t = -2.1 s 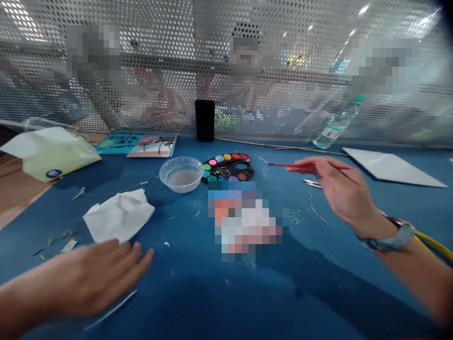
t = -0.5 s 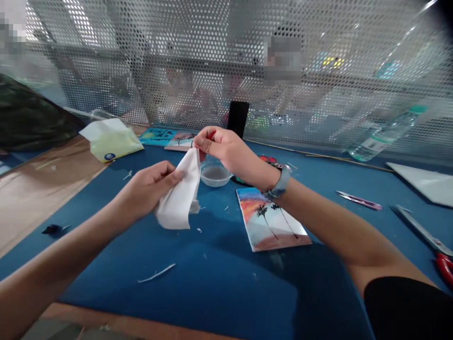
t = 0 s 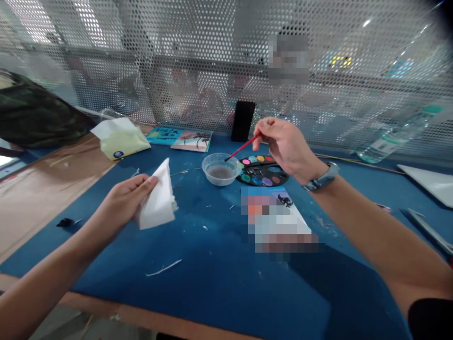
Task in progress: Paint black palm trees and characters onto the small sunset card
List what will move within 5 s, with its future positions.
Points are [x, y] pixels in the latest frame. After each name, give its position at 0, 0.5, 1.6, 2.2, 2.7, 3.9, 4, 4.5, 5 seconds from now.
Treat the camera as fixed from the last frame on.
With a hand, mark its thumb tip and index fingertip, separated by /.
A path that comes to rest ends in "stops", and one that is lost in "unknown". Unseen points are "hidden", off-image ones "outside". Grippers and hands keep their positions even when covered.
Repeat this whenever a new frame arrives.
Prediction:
red paintbrush: [244, 145] [228, 177] [228, 163] [232, 160] [304, 147] [307, 168] [306, 168] [306, 166] [302, 166]
white paper tissue: [159, 198] [201, 215] [162, 202] [210, 187] [187, 200] [166, 186] stops
left hand: [161, 180]/[160, 189] [193, 186]/[200, 195] [163, 193]/[161, 188] [205, 160]/[206, 170] [196, 186]/[189, 185] [239, 249]/[250, 250] [244, 252]/[252, 252] [251, 259]/[264, 257] [252, 257]/[265, 253]
right hand: [257, 123]/[258, 134] [238, 153]/[241, 171] [225, 156]/[227, 165] [235, 147]/[234, 158] [313, 136]/[308, 145] [310, 161]/[306, 167] [308, 162]/[304, 169] [308, 159]/[304, 167] [303, 158]/[302, 167]

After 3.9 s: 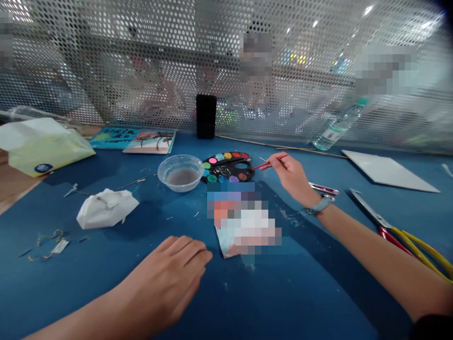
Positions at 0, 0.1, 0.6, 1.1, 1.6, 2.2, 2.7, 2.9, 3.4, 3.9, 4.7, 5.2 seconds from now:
red paintbrush: [268, 164] [268, 165] [268, 163] [265, 162] [267, 163] [225, 149] [216, 149] [264, 151] [267, 157] [267, 163] [267, 159] [265, 163]
left hand: [200, 269]/[215, 264] [205, 270]/[218, 265] [215, 276]/[230, 267] [215, 273]/[231, 263] [216, 268]/[227, 258] [209, 270]/[228, 255] [207, 270]/[226, 255] [210, 267]/[226, 253] [206, 263]/[227, 253] [207, 266]/[227, 254] [189, 197]/[205, 191] [214, 129]/[220, 120]
right hand: [270, 157]/[268, 163] [269, 158]/[267, 165] [268, 155]/[267, 163] [264, 154]/[265, 164] [266, 158]/[263, 165] [223, 143]/[220, 154] [215, 143]/[215, 152] [262, 144]/[262, 154] [265, 152]/[263, 162] [266, 161]/[262, 165] [267, 156]/[261, 164] [265, 160]/[260, 168]

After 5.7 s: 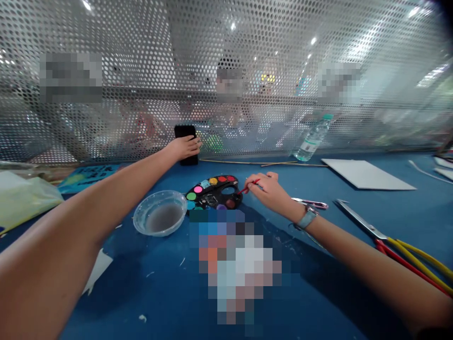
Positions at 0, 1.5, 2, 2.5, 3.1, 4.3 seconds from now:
left hand: [195, 161]/[200, 153] [171, 145]/[169, 134] [163, 145]/[160, 134] unknown

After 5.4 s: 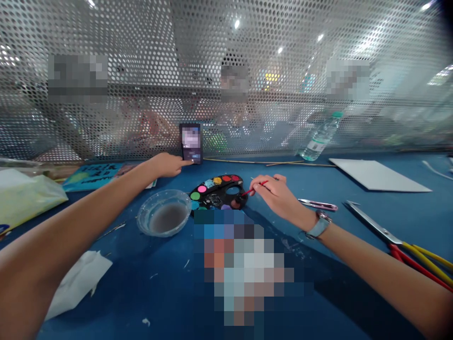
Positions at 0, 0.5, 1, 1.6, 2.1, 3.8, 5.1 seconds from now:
left hand: [181, 174]/[183, 166] [186, 176]/[188, 167] [189, 173]/[189, 165] [186, 163]/[185, 154] [188, 159]/[185, 150] [181, 142]/[177, 138] [198, 312]/[192, 321]
right hand: [255, 184]/[251, 195] [254, 186]/[250, 194] [254, 184]/[250, 194] [255, 184]/[253, 196] [254, 185]/[248, 193] [256, 184]/[253, 195] [259, 179]/[255, 187]

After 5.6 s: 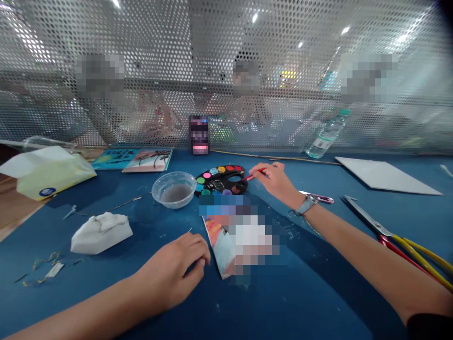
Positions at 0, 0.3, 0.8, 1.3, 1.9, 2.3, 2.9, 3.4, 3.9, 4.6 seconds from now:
red paintbrush: [256, 174] [255, 175] [255, 176] [257, 172] [258, 173] [255, 175] [265, 171] [268, 196] [273, 208] [270, 211]
small sunset card with palm trees: [238, 235] [238, 235] [238, 235] [238, 235] [238, 235] [238, 235] [238, 236] [239, 234] [246, 246] [250, 250]
left hand: [201, 260]/[206, 270] [201, 260]/[208, 271] [199, 262]/[208, 272] [198, 258]/[210, 254] [199, 257]/[212, 249] [198, 257]/[211, 249] [202, 262]/[218, 249] [203, 266]/[220, 256] [206, 285]/[225, 276] [204, 271]/[218, 256]
right hand: [250, 169]/[250, 179] [250, 171]/[249, 180] [250, 172]/[249, 180] [253, 169]/[251, 179] [253, 169]/[252, 180] [251, 170]/[251, 181] [269, 162]/[266, 171] [274, 190]/[272, 196] [276, 199]/[275, 205] [272, 206]/[269, 210]

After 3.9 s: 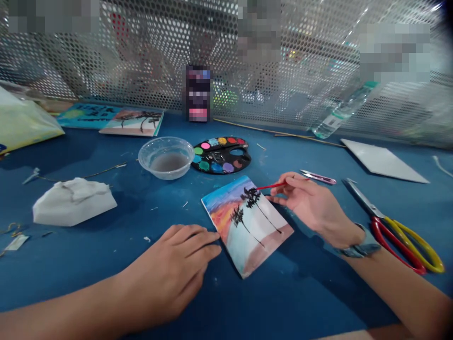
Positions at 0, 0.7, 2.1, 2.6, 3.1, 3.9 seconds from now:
red paintbrush: [280, 185] [280, 188] [277, 181] [317, 153] [289, 180] [268, 162]
white paper tissue: [74, 202] [74, 202] [74, 202] [74, 202] [108, 211] [100, 202]
left hand: [203, 261]/[223, 252] [201, 247]/[216, 232] unknown
right hand: [285, 176]/[283, 182] [283, 183]/[279, 187] [282, 179]/[278, 179] [330, 151]/[324, 154] [301, 175]/[289, 180] [269, 160]/[262, 164]

